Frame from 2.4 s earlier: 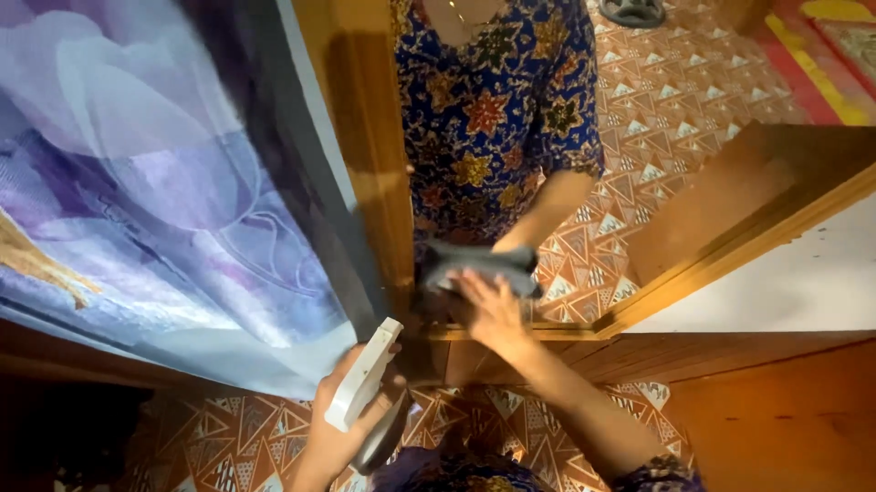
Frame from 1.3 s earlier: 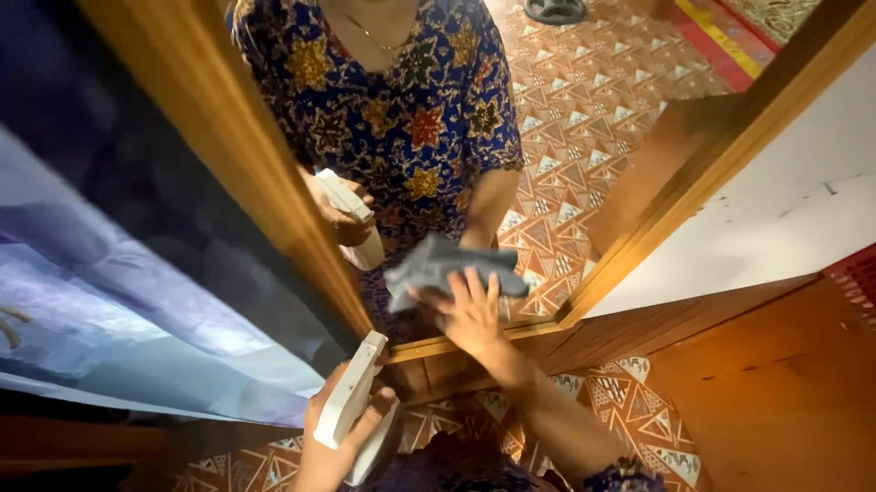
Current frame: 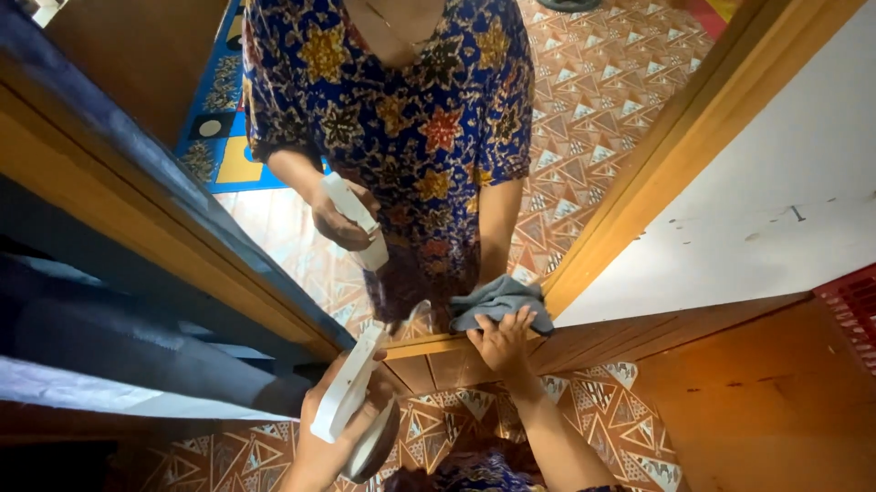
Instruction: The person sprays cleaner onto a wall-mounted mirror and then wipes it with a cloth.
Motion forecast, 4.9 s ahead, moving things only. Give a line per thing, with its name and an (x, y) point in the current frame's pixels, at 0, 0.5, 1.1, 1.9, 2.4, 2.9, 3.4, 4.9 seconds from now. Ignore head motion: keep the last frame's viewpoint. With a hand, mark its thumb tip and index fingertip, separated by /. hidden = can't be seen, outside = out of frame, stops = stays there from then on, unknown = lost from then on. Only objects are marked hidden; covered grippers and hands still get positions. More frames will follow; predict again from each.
white spray bottle: (359, 402) (350, 409) (344, 412) (343, 418) (343, 414) (347, 412) (352, 417) (355, 429)
grey cleaning cloth: (502, 306) (494, 308) (451, 233) (438, 292) (565, 78) (545, 251) (506, 307) (519, 242)
left hand: (384, 396)/(376, 353) (380, 399)/(368, 359) (373, 401)/(362, 362) (371, 406)/(361, 367) (369, 404)/(359, 363) (373, 407)/(366, 362) (379, 411)/(372, 368) (381, 419)/(369, 377)
right hand: (471, 328)/(479, 312) (463, 330)/(466, 311) (406, 274)/(409, 243) (410, 319)/(403, 302) (467, 156)/(510, 67) (490, 280)/(527, 250) (477, 330)/(492, 310) (468, 284)/(478, 251)

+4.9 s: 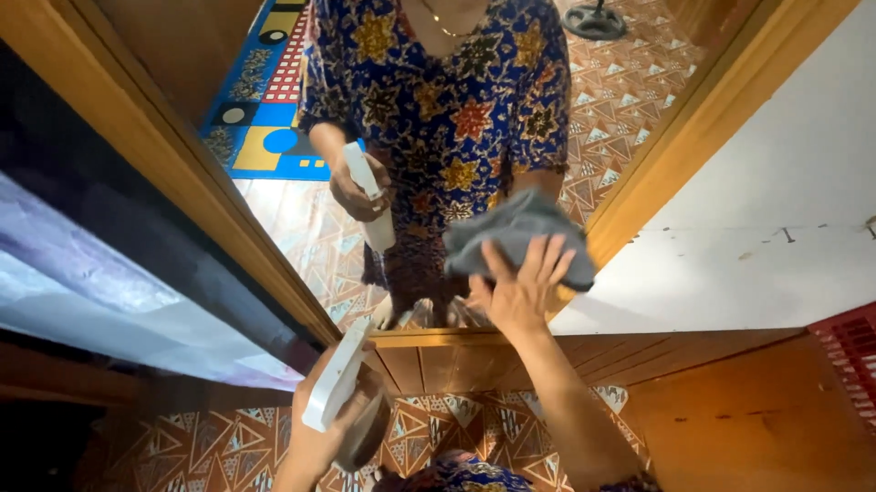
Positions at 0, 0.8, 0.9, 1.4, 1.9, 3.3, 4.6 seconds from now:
white spray bottle: (348, 394) (361, 386) (360, 383) (350, 360) stops
grey cleaning cloth: (520, 243) (480, 290) (486, 281) (458, 295) (499, 261) (466, 298) (533, 227)
left hand: (373, 388)/(367, 348) (380, 380)/(374, 343) (379, 377)/(374, 338) (366, 360)/(360, 322) (365, 354)/(361, 316) (374, 354)/(369, 318) (366, 361)/(363, 321)
right hand: (468, 279)/(481, 246) (459, 322)/(450, 297) (457, 309)/(454, 283) (430, 321)/(425, 298) (452, 283)/(473, 256) (429, 328)/(428, 304) (481, 250)/(517, 219)

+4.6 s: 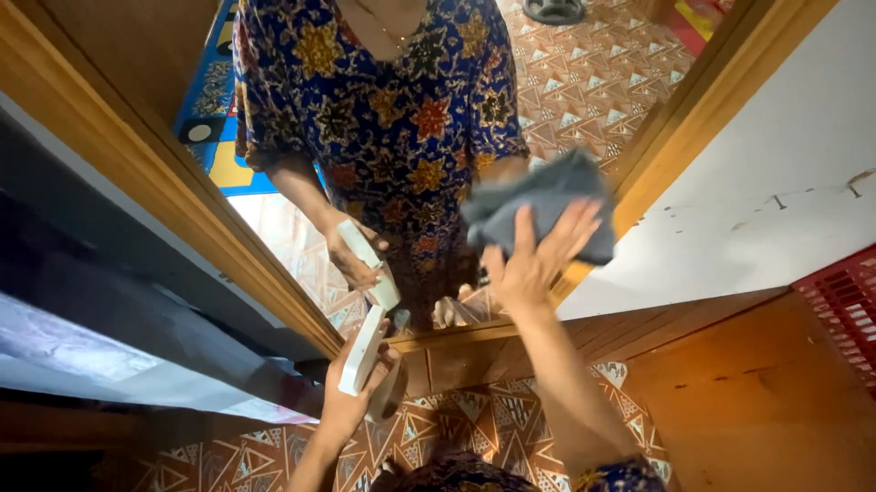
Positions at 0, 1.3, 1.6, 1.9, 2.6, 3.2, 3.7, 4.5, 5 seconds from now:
grey cleaning cloth: (541, 213) (519, 67) (448, 75) (657, 17) (500, 301) (498, 223) (483, 306) (504, 285) (510, 259)
right hand: (491, 241)/(525, 207) (444, 145)/(452, 59) (400, 184)/(362, 107) (527, 70)/outside (467, 323)/(483, 300) (447, 264)/(471, 228) (457, 333)/(454, 314) (463, 310)/(482, 285) (469, 287)/(489, 263)

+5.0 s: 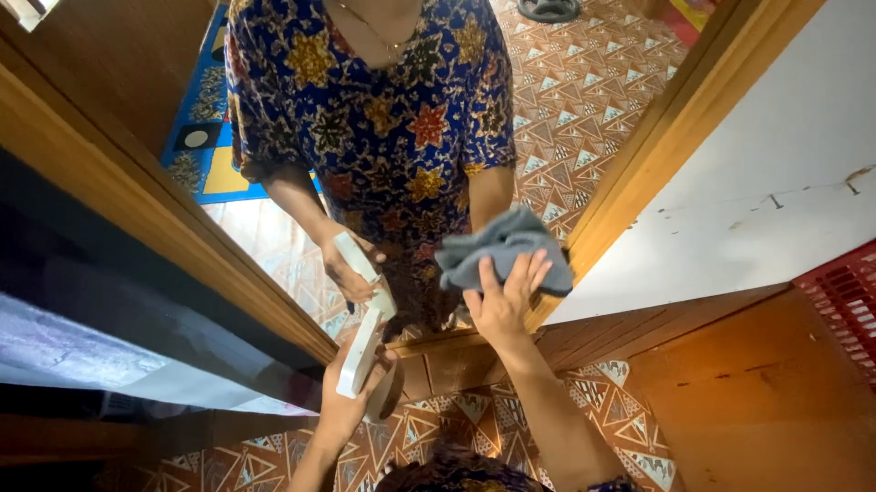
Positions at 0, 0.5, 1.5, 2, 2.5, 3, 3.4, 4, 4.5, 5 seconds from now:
grey cleaning cloth: (504, 256) (480, 302) (481, 296) (477, 208) (459, 286) (578, 197) (512, 291) (467, 244) (493, 267) (468, 164)
right hand: (464, 285)/(483, 261) (452, 325)/(448, 310) (452, 323)/(447, 305) (431, 252)/(439, 221) (429, 313)/(418, 295) (530, 230)/(571, 190) (488, 311)/(508, 292) (427, 276)/(432, 254) (459, 297)/(462, 274) (412, 214)/(410, 175)

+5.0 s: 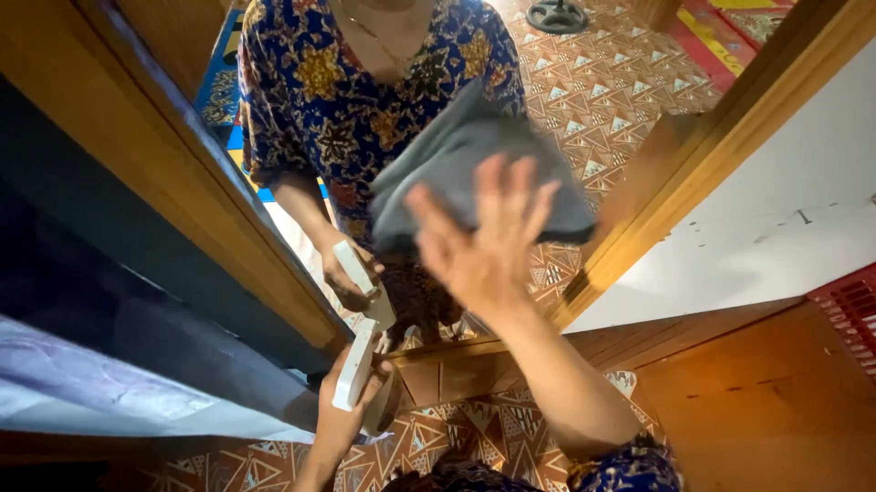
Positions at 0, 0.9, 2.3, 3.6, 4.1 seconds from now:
grey cleaning cloth: (479, 178) (582, 210) (457, 328) (510, 253) (482, 318)
right hand: (421, 227)/(421, 189) (536, 242)/(577, 200) (439, 360)/(430, 343) (462, 282)/(484, 259) (456, 341)/(455, 326)

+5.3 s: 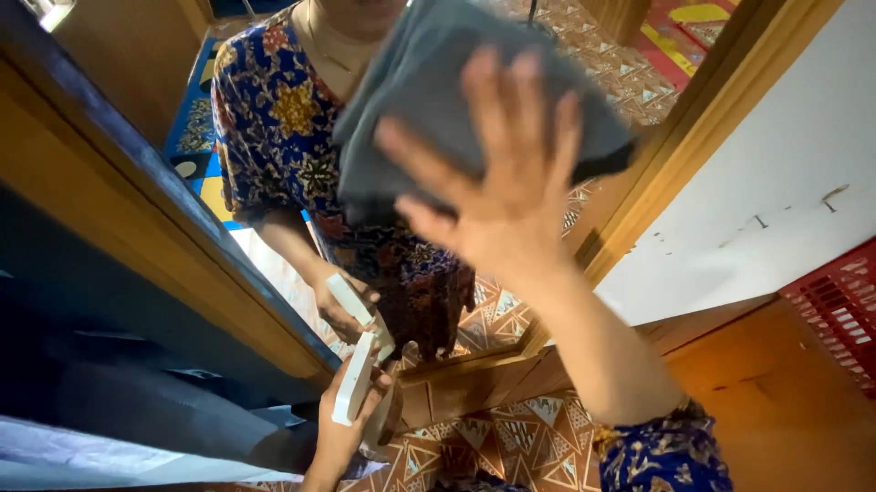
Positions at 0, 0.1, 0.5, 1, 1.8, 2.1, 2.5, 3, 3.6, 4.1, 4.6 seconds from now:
white spray bottle: (364, 391) (364, 392) (366, 397) (365, 400) (362, 404) (360, 408) stops
grey cleaning cloth: (472, 116) (543, 69) (583, 136) (508, 297) (450, 291) (468, 312) (475, 194) (598, 25) (524, 275) (499, 294) (442, 324)
left hand: (379, 388)/(372, 351) (379, 389)/(372, 352) (382, 394)/(373, 356) (385, 395)/(377, 358) (381, 399)/(373, 361) (380, 402)/(372, 365) (373, 398)/(363, 367) stops
right hand: (404, 210)/(398, 131) (447, 153)/(477, 44) (509, 199)/(567, 130) (475, 321)/(498, 293) (412, 328)/(413, 307) (437, 341)/(431, 325) (412, 248)/(420, 204) (458, 50)/outside (486, 302)/(512, 272) (463, 319)/(483, 293) (422, 351)/(411, 339)

